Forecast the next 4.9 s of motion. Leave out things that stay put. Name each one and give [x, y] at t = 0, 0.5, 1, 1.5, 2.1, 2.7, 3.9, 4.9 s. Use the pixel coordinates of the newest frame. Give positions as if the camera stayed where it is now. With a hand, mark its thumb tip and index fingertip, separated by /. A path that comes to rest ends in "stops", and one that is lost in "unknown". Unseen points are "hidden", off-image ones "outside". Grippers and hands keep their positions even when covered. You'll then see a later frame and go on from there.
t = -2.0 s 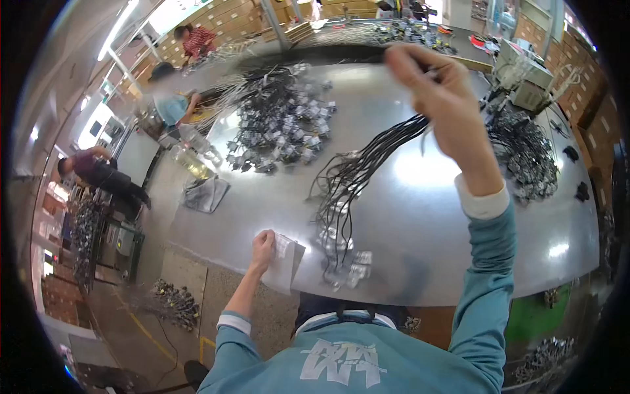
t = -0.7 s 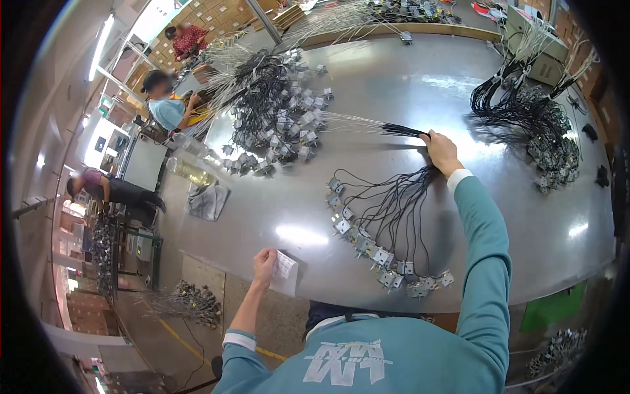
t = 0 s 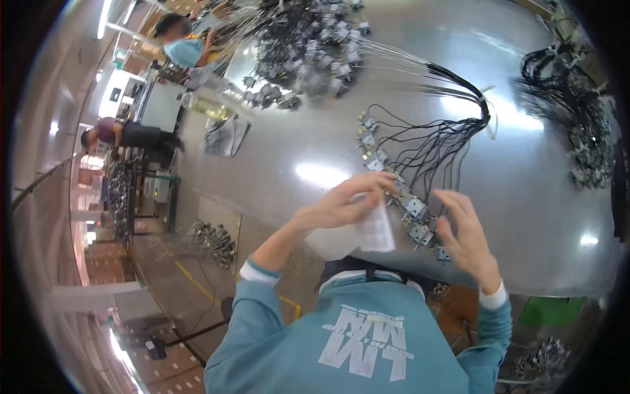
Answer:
bundle of black wires with metal switches: [443, 136] [444, 148] [445, 133] [443, 132] [436, 144] [433, 143] [420, 152] [426, 142]
white label sheet: [359, 229] [381, 220] [356, 197] [349, 181] [391, 246] [365, 235] [346, 250] [356, 242]
left hand: [380, 197]/[382, 203] [413, 178]/[411, 177] [390, 153]/[389, 151] [378, 134]/[380, 137] [427, 225]/[432, 216] [391, 202]/[392, 198] [391, 233]/[393, 227] [377, 209]/[377, 204]
right hand: [440, 221]/[438, 191] [410, 230]/[421, 201] [494, 247]/[492, 223] [412, 237]/[421, 209] [459, 239]/[455, 216] [492, 242]/[486, 215] [440, 249]/[437, 226] [480, 247]/[480, 226]

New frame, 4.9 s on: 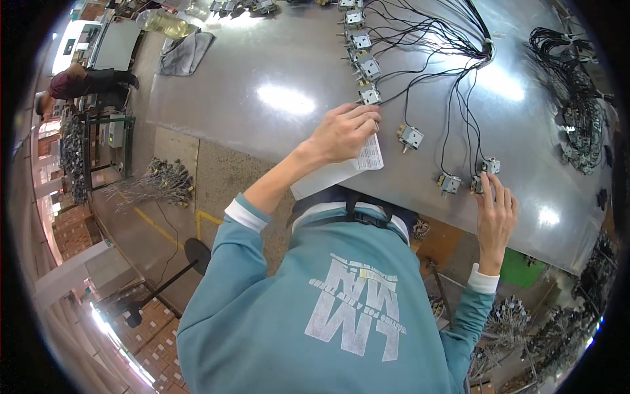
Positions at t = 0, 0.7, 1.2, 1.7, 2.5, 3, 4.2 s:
bundle of black wires with metal switches: [438, 67] [438, 61] [438, 60] [434, 53] [435, 41] [428, 54] [428, 54]
white label sheet: [345, 169] [349, 172] [350, 172] [351, 169] [357, 165] [354, 151] [369, 176]
left hand: [372, 132]/[372, 126] [379, 135]/[378, 129] [373, 132]/[378, 125] [380, 131]/[376, 127] [388, 126]/[393, 112] [360, 114]/[360, 110] [389, 161]/[385, 148]
right hand: [481, 194]/[486, 171] [405, 161]/[416, 140] [408, 170]/[424, 156] [434, 164]/[449, 154] [426, 130]/[441, 101] [414, 147]/[427, 115] [404, 168]/[410, 162]

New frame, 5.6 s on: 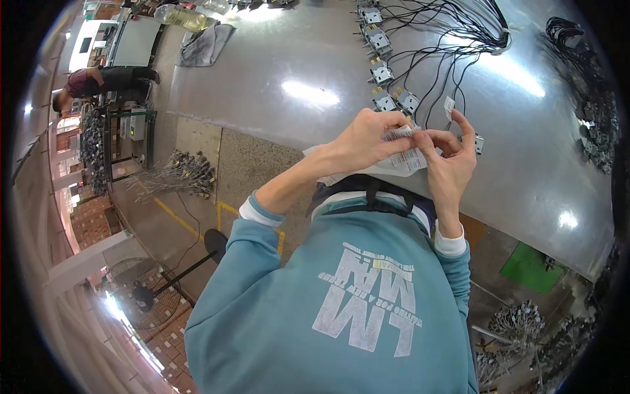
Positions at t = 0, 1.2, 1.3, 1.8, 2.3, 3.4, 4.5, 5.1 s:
white label sheet: [386, 160] [394, 158] [396, 158] [397, 162] [357, 166] [359, 166] [359, 168] [351, 170]
small white sticker: [449, 106] [500, 117] [502, 115] [509, 133] [530, 122] [507, 104] [536, 115] [500, 131]
small white sticker: hidden [456, 109] [463, 110] [462, 127] [495, 124] hidden hidden [467, 123]
left hand: [413, 143]/[411, 132] [416, 135]/[414, 128] [413, 134]/[412, 127] [423, 128]/[416, 129] [458, 186]/[457, 175] [456, 164]/[457, 153] [451, 167]/[454, 153] [430, 179]/[435, 165]
right hand: [416, 133]/[449, 111] [432, 147]/[496, 119] [434, 145]/[495, 118] [439, 151]/[510, 130] [488, 153]/[528, 123] [481, 143]/[507, 102] [484, 136]/[532, 112] [464, 157]/[499, 127]

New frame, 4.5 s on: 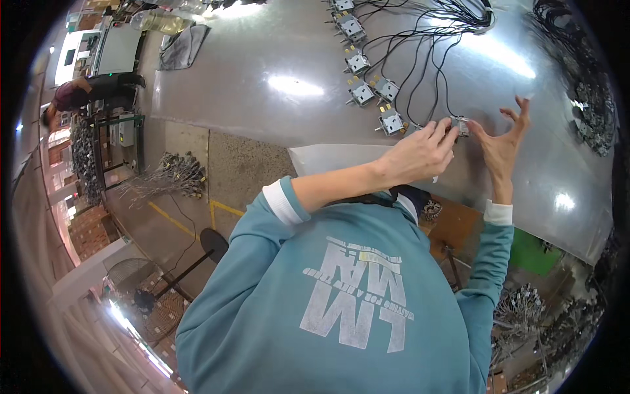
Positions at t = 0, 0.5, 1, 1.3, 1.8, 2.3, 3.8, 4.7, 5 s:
white label sheet: [343, 158] [334, 161] [335, 162] [335, 162] [335, 162] [337, 163] [335, 166] [321, 168] [321, 168]
small white sticker: [528, 98] [489, 115] [455, 131] [458, 129] [467, 132] [512, 90] hidden [454, 90] [456, 91]
small white sticker: hidden [453, 107] [441, 121] [444, 120] [454, 114] [491, 101] hidden hidden hidden
small white sticker: hidden hidden [431, 124] [433, 123] [448, 116] hidden hidden hidden hidden
left hand: [439, 153]/[442, 138] [417, 166]/[421, 152] [422, 169]/[425, 152] [422, 169]/[421, 156] [422, 169]/[421, 158] [423, 169]/[421, 157] [415, 164]/[418, 147] [395, 160]/[389, 152] [395, 162]/[391, 151]
right hand: [473, 120]/[523, 94] [451, 142]/[487, 111] [454, 146]/[448, 130] [455, 146]/[447, 132] [457, 143]/[455, 124] [456, 137]/[506, 94] [452, 127]/[470, 88] [412, 122]/[417, 117] [416, 122]/[422, 118]

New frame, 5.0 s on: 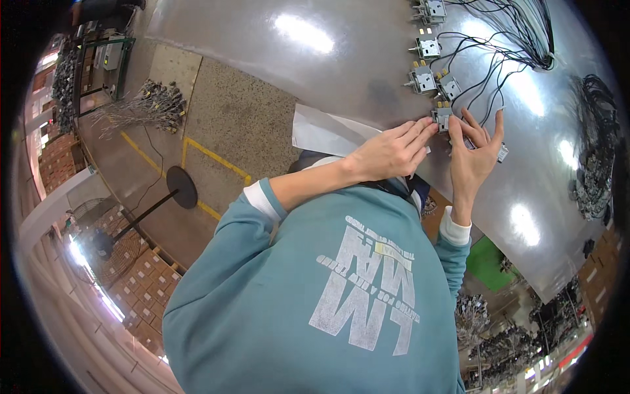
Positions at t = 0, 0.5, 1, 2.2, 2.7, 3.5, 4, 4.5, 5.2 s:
bundle of black wires with metal switches: [489, 61] [489, 61] [489, 61] [489, 61] [489, 61] [489, 61] [489, 61] [489, 61] [513, 26]
white label sheet: [335, 134] [335, 134] [337, 134] [354, 129] [353, 131] [336, 128] [337, 129] [332, 118] [380, 108]
left hand: [418, 151]/[417, 139] [419, 150]/[416, 140] [421, 153]/[424, 138] [443, 127]/[445, 110] [445, 126]/[452, 105] [416, 124]/[411, 111] [417, 124]/[415, 109] [416, 116]/[418, 100] [390, 79]/[397, 66]
right hand: [454, 121]/[459, 118] [447, 120]/[464, 110] [452, 116]/[488, 95] [466, 96]/[473, 98] [469, 96]/[478, 100] [442, 85]/[446, 83] [439, 83]/[447, 80] [447, 73]/[454, 72] [423, 56]/[442, 17]

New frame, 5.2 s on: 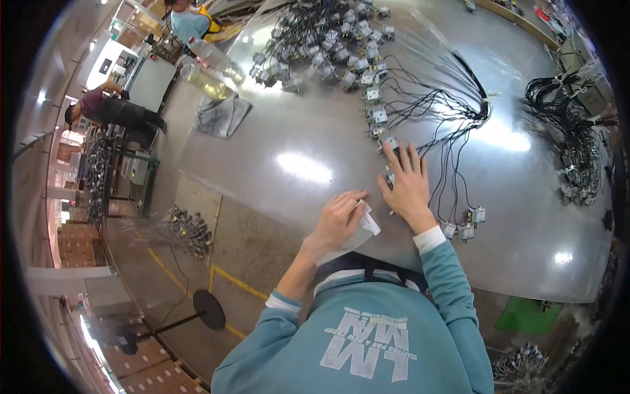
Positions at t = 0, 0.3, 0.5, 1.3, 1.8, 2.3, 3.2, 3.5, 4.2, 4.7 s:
bundle of black wires with metal switches: [441, 116] [441, 121] [441, 134] [453, 147] [413, 133] [399, 137] stops
white label sheet: [360, 229] [363, 233] [366, 236] [381, 221] [355, 218] [363, 229] [382, 252] [379, 253] [360, 245] [360, 246]
left hand: [363, 205]/[366, 194] [369, 208]/[372, 200] [372, 210]/[374, 208] [421, 184]/[420, 177] [377, 172]/[374, 170] [380, 191]/[379, 190] [382, 236]/[389, 231] [392, 240]/[395, 237] [412, 250]/[406, 247] [407, 245]/[405, 235]
right hand: [385, 178]/[388, 143] [403, 217]/[400, 189] [417, 246]/[410, 222] [474, 224]/[488, 204] [440, 194]/[452, 171] [390, 229]/[403, 196] [396, 242]/[402, 228] [403, 239]/[407, 230] [433, 219]/[435, 218] [429, 215]/[434, 214]

